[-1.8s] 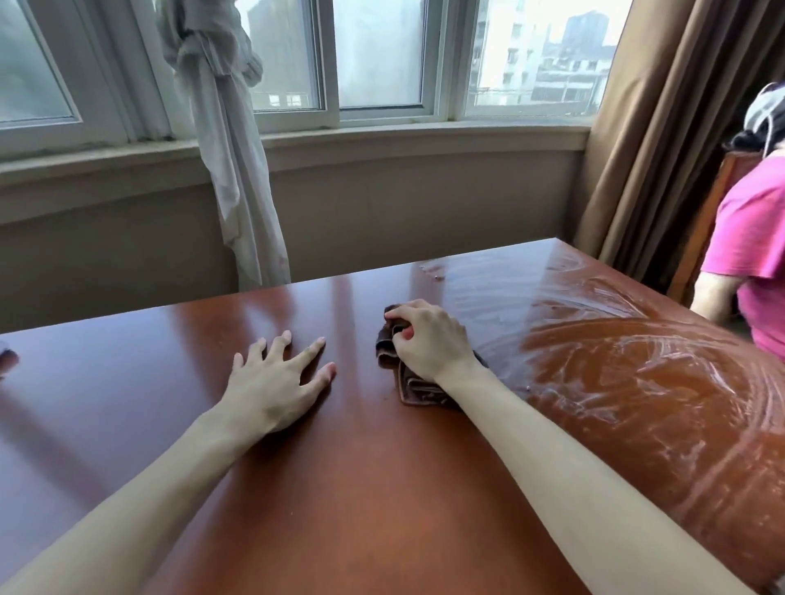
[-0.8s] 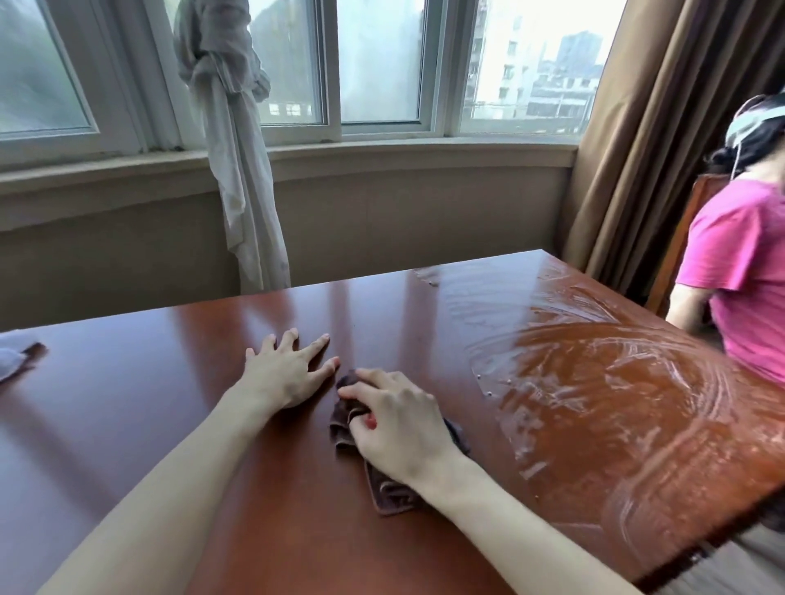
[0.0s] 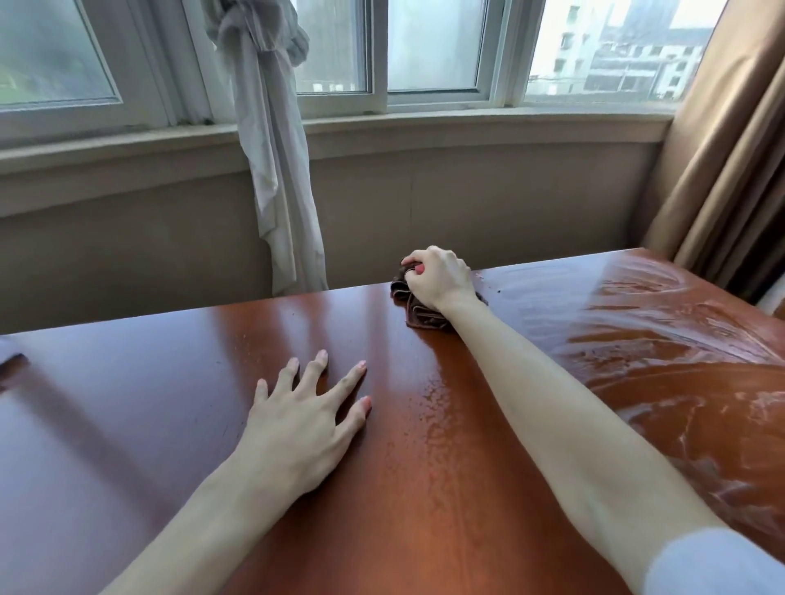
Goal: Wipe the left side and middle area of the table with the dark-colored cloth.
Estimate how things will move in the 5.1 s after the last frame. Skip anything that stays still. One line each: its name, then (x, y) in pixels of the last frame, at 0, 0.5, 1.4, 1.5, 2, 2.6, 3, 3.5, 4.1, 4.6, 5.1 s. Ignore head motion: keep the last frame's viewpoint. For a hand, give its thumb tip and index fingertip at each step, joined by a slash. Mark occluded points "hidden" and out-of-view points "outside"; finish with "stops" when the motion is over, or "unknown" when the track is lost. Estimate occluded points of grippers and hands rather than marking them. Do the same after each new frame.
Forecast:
dark brown cloth: (423, 304) (521, 468) (467, 307) (468, 311) (529, 506) (519, 457) (482, 340) (474, 545) (454, 319) (475, 446) outside
left hand: (363, 398)/(362, 353) (387, 417)/(370, 374) (399, 480)/(375, 399) (399, 478)/(374, 399) (400, 484)/(369, 412) (396, 481)/(370, 408) (402, 488)/(372, 400) (400, 482)/(374, 406) (400, 488)/(377, 399) (395, 475)/(368, 403) outside/(339, 567)
right hand: (415, 275)/(400, 267) (504, 393)/(472, 366) (461, 281)/(454, 273) (460, 283)/(452, 275) (521, 419)/(486, 408) (501, 394)/(484, 376) (474, 307)/(469, 297) (451, 488)/(433, 424) (451, 284)/(442, 273) (456, 398)/(439, 375) (529, 540)/(495, 484)

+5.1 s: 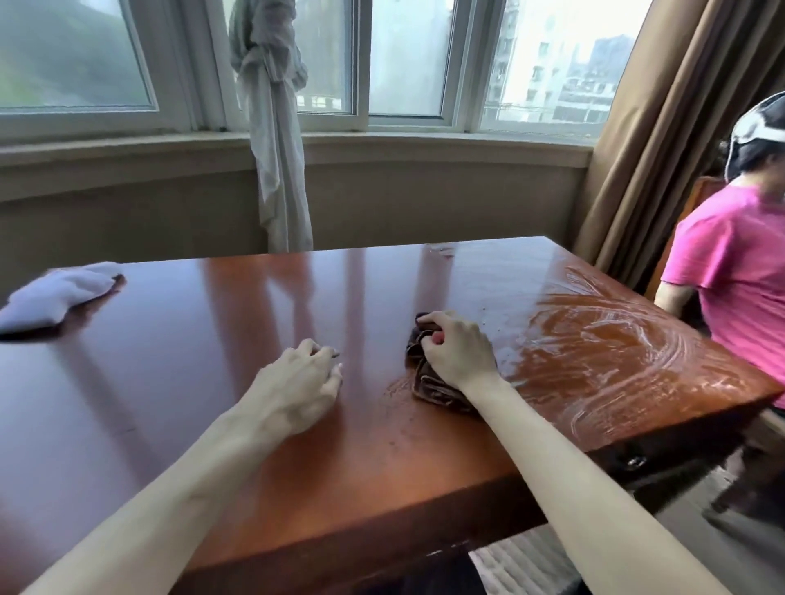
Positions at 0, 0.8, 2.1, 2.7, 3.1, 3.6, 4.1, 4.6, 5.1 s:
dark brown cloth: (435, 374) (391, 363) (403, 263) (409, 298) (409, 283) (417, 317) (399, 256) (371, 360) (360, 275)
left hand: (340, 364)/(339, 353) (339, 339)/(332, 312) (354, 318)/(345, 294) (353, 319)/(344, 297) (353, 319)/(345, 295) (353, 321)/(345, 298) (351, 317)/(344, 290) (343, 311)/(339, 297) (315, 313)/(310, 292)
right hand: (430, 339)/(418, 324) (378, 330)/(370, 308) (400, 237)/(404, 214) (380, 294)/(398, 280) (394, 262)/(404, 276) (396, 308)/(403, 310) (386, 242)/(390, 247) (348, 351)/(352, 336) (343, 277)/(356, 274)

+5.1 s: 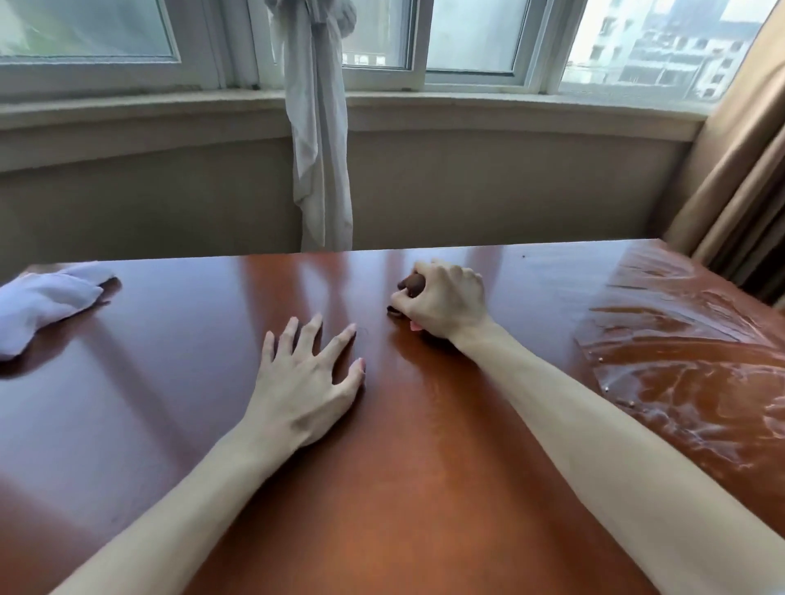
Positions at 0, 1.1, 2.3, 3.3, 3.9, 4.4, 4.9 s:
dark brown cloth: (421, 298) (496, 387) (554, 532) (549, 413) outside (689, 520) (698, 560)
left hand: (359, 363)/(352, 321) (359, 361)/(351, 325) (463, 450)/(448, 378) (427, 425)/(409, 369) (470, 569)/(437, 470) (470, 572)/(439, 468) (469, 565)/(438, 464)
right hand: (398, 300)/(415, 296) (466, 381)/(494, 382) (516, 529)/(542, 513) (514, 403)/(554, 419) (561, 584)/(596, 583) (644, 488)/(693, 528) (652, 543)/(685, 550)

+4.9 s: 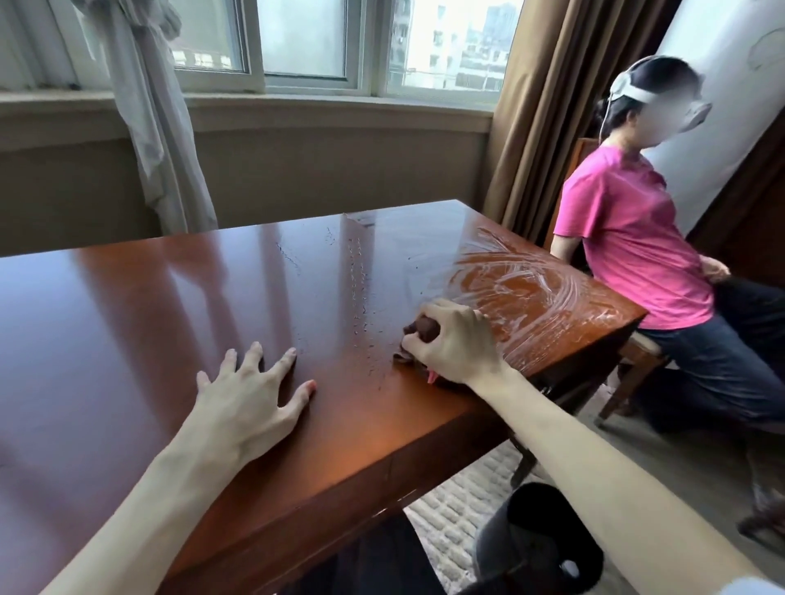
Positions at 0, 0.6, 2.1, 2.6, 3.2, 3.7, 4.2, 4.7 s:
dark brown cloth: (429, 340) (376, 401) (390, 277) (381, 271) (345, 213) (293, 248) (334, 209) (364, 251)
left hand: (313, 381)/(292, 343) (312, 381)/(294, 344) (277, 271)/(247, 260) (276, 272)/(249, 262) (275, 271)/(249, 253) (276, 271)/(250, 256) (276, 264)/(248, 254) (275, 272)/(251, 256)
right hand: (407, 338)/(426, 339) (351, 402)/(364, 392) (376, 272)/(387, 269) (364, 267)/(375, 265) (334, 211)/(339, 211) (278, 247)/(283, 243) (324, 209)/(330, 207) (353, 248)/(352, 243)

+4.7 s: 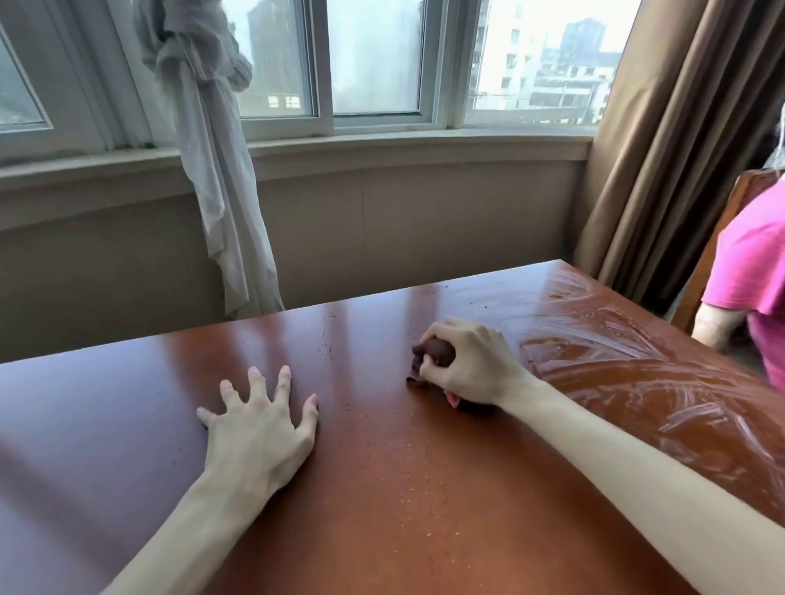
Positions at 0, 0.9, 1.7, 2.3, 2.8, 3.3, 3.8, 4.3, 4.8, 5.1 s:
dark brown cloth: (442, 364) (455, 364) (433, 281) (465, 359) (467, 398) (447, 297) (503, 498) (488, 357) (484, 346) (533, 539)
left hand: (314, 400)/(286, 366) (310, 398)/(284, 368) (311, 397)/(284, 361) (310, 398)/(283, 369) (311, 399)/(285, 368) (310, 396)/(285, 364) (345, 383)/(318, 349) (398, 418)/(374, 373) stops
right hand: (426, 362)/(424, 350) (431, 363)/(444, 353) (418, 282)/(424, 278) (445, 362)/(461, 356) (443, 394)/(469, 395) (433, 292)/(442, 293) (471, 496)/(506, 487) (468, 350)/(483, 354) (469, 342)/(484, 344) (505, 541)/(525, 523)

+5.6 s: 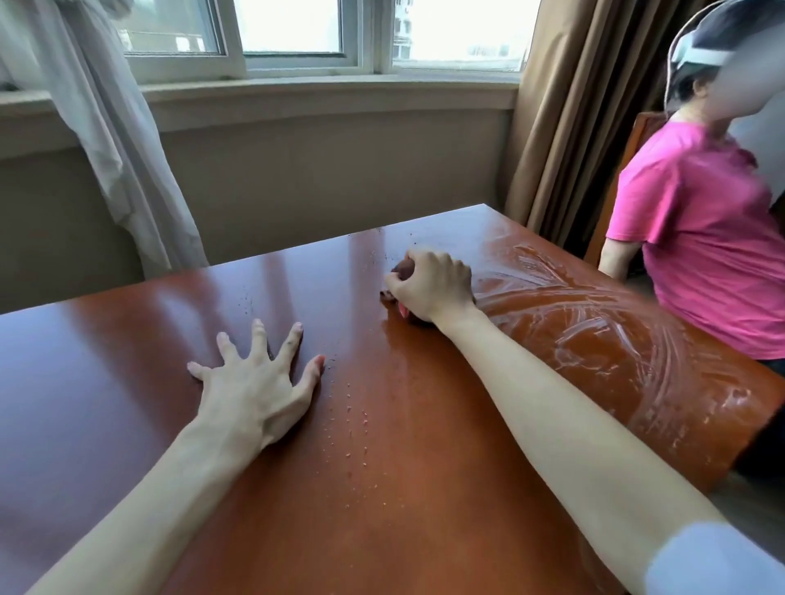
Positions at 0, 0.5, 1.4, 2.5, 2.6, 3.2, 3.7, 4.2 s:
dark brown cloth: (410, 281) (414, 345) (516, 501) (554, 547) outside (570, 460) (479, 369) (449, 254)
left hand: (319, 357)/(298, 320) (320, 357)/(297, 323) (421, 557)/(406, 457) outside/(279, 503) outside/(280, 499) outside/(374, 467) (431, 420)/(412, 372) (390, 329)/(383, 296)
right hand: (393, 278)/(409, 281) (390, 343)/(413, 341) (481, 500)/(505, 491) (519, 524)/(542, 531) outside (544, 448)/(564, 453) (455, 371)/(470, 365) (434, 248)/(445, 248)

